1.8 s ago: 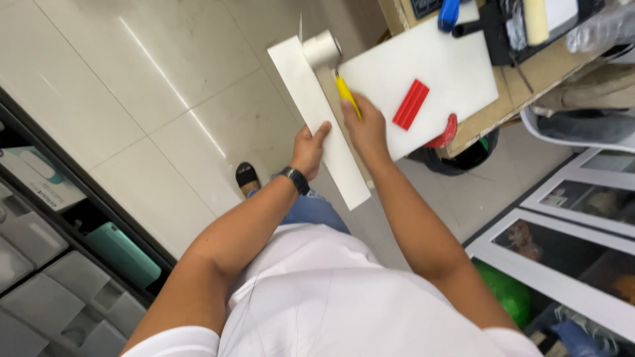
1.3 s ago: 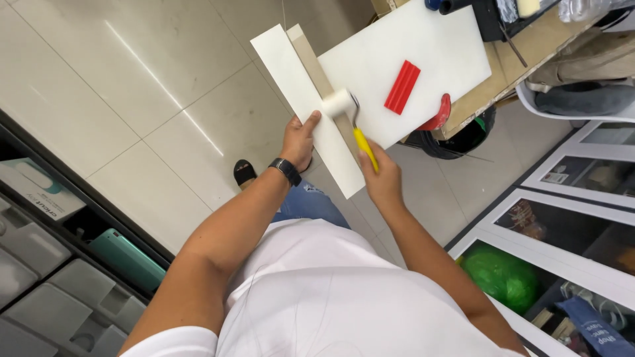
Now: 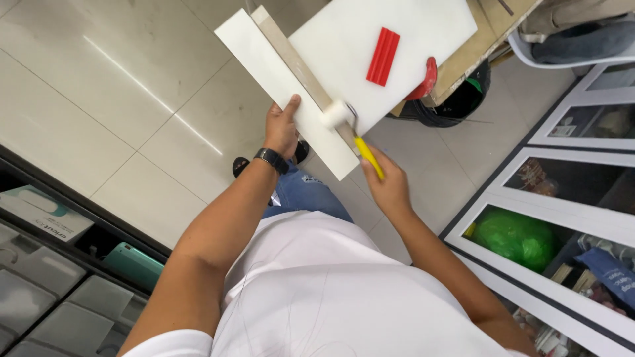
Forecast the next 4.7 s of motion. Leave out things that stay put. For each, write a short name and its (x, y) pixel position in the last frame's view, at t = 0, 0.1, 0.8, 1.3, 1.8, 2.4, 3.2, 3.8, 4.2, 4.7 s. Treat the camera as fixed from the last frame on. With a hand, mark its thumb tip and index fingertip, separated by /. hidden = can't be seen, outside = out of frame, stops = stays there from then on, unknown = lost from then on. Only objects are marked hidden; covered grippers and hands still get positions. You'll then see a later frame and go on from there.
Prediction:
small paint roller with yellow handle: (357, 140) (352, 129) (380, 161) (353, 114) (351, 108) (367, 134) (384, 157) (295, 46) (319, 71) outside
right hand: (364, 159)/(367, 144) (356, 151)/(360, 136) (386, 180)/(382, 170) (363, 132)/(359, 124) (363, 128)/(360, 121) (380, 150)/(377, 144) (400, 175)/(396, 167) (317, 68)/(314, 63) (342, 95)/(338, 90) outside

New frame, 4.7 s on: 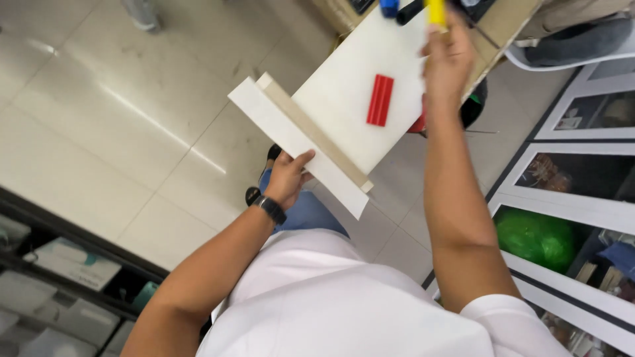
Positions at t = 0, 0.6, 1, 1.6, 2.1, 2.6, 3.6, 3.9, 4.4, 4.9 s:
small paint roller with yellow handle: (436, 8) outside outside hidden hidden hidden hidden hidden hidden hidden
long white paper strip with cardboard piece: (302, 142) (320, 118) (318, 112) (333, 131) (333, 126) (329, 120) stops
red plastic squeegee: (380, 100) (380, 100) (384, 84) (302, 158) (317, 162) (313, 161) (327, 138) (338, 149) (347, 155) (379, 189)
left hand: (312, 151)/(309, 139) (350, 160)/(339, 160) (329, 139)/(341, 126) (330, 136)/(334, 127) (330, 130)/(334, 122) (306, 141)/(338, 134) (306, 133)/(346, 114) stops
right hand: (435, 26)/(446, 6) (428, 36)/(442, 22) (379, 92)/(394, 80) (323, 128)/(306, 137) (346, 135)/(317, 138) (338, 141)/(311, 150) (319, 166)/(341, 136) (324, 168)/(355, 148) (338, 171)/(358, 158) (363, 203)/(396, 187)

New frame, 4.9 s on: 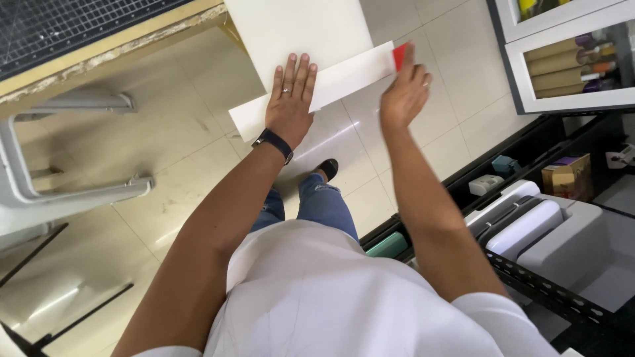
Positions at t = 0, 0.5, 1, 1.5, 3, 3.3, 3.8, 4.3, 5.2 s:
long white paper strip with cardboard piece: (316, 90) (317, 92) (316, 90) (318, 90) (341, 83) stops
red plastic squeegee: (401, 59) (348, 86) (386, 69) (310, 99) (302, 100) (374, 82) (322, 92) (347, 83) (354, 59)
left hand: (315, 113)/(315, 66) (315, 114)/(315, 67) (314, 113)/(314, 66) (261, 139)/(204, 92) (291, 125)/(255, 90) (290, 127)/(255, 90) (290, 125)/(256, 90) (292, 127)/(257, 90) (295, 122)/(257, 97)
right hand: (405, 83)/(414, 44) (369, 104)/(356, 76) (391, 86)/(400, 55) (318, 120)/(317, 93) (314, 121)/(309, 101) (372, 97)/(385, 70) (331, 118)/(336, 102) (351, 97)/(359, 68) (368, 65)/(355, 52)

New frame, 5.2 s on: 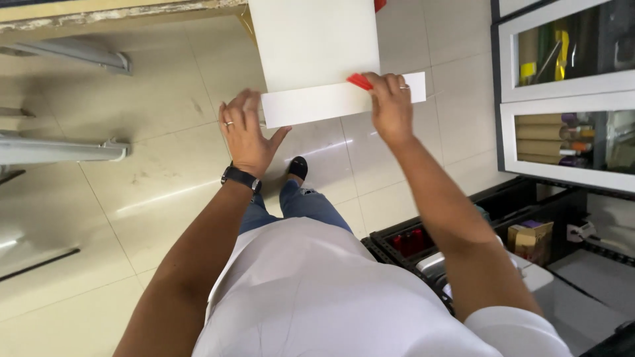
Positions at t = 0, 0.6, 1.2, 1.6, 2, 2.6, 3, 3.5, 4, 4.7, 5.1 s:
long white paper strip with cardboard piece: (343, 99) (346, 100) (342, 101) (341, 100) (341, 100) (341, 102) (339, 103) (338, 102) (320, 103) (302, 107) (300, 108)
red plastic squeegee: (361, 81) (315, 98) (280, 106) (281, 120) (318, 99) (295, 107) (273, 112) (334, 99) (298, 99) (385, 94) (391, 94)
left hand: (290, 126)/(258, 93) (300, 122)/(295, 110) (291, 126)/(246, 94) (290, 126)/(248, 91) (288, 125)/(252, 91) (291, 127)/(245, 92) (289, 129)/(242, 91) (289, 130)/(244, 82) (264, 133)/(222, 82) (243, 140)/(200, 87) (241, 141)/(197, 87)
right hand: (373, 91)/(363, 75) (328, 95)/(317, 92) (301, 100)/(283, 99) (306, 115)/(283, 116) (334, 99)/(320, 91) (313, 104)/(298, 98) (299, 116)/(276, 104) (342, 124)/(343, 104) (310, 122)/(310, 103) (391, 120)/(397, 86) (400, 117)/(404, 85)

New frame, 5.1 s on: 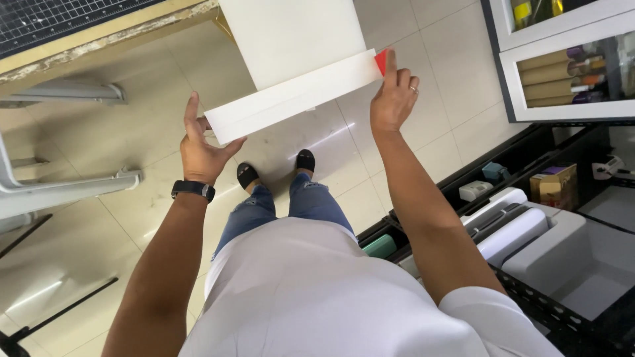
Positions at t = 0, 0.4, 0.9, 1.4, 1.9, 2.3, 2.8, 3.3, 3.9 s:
red plastic squeegee: (382, 62) (386, 54) (369, 68) (372, 66) (342, 73) (301, 90) (336, 82) (373, 73) (284, 101)
left hand: (243, 141)/(190, 97) (247, 141)/(196, 97) (332, 101)/(334, 89) (324, 101)/(321, 89) (316, 104)/(308, 94) (312, 109)/(272, 79) (311, 108)/(301, 94) (292, 116)/(280, 77) (285, 113)/(279, 75)
right hand: (396, 85)/(394, 50) (395, 74)/(397, 41) (379, 71)/(370, 63) (387, 63)/(374, 61) (357, 71)/(343, 63) (314, 89)/(300, 84) (348, 90)/(339, 68) (377, 91)/(382, 64) (294, 117)/(287, 94)

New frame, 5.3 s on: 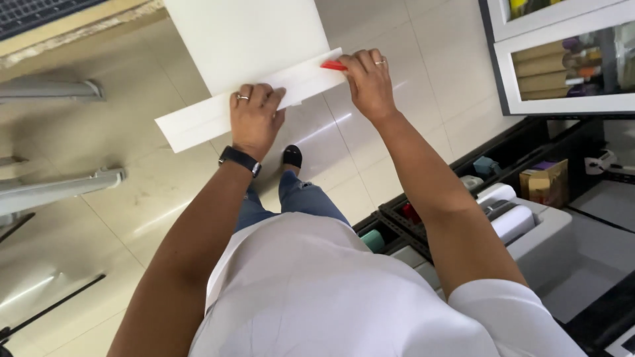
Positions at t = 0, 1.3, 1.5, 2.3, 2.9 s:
long white paper strip with cardboard piece: (253, 99) (247, 103) (244, 105) (288, 90) (287, 87)
red plastic squeegee: (334, 65) (283, 90) (285, 86) (270, 92) (224, 120)
left hand: (280, 109)/(282, 93) (214, 138)/(177, 100) (186, 155)/(116, 114) (226, 128)/(204, 102) (219, 123)/(216, 118)
right hand: (344, 70)/(339, 62) (295, 104)/(288, 80) (294, 103)/(292, 78) (282, 108)/(276, 81) (236, 124)/(220, 109)

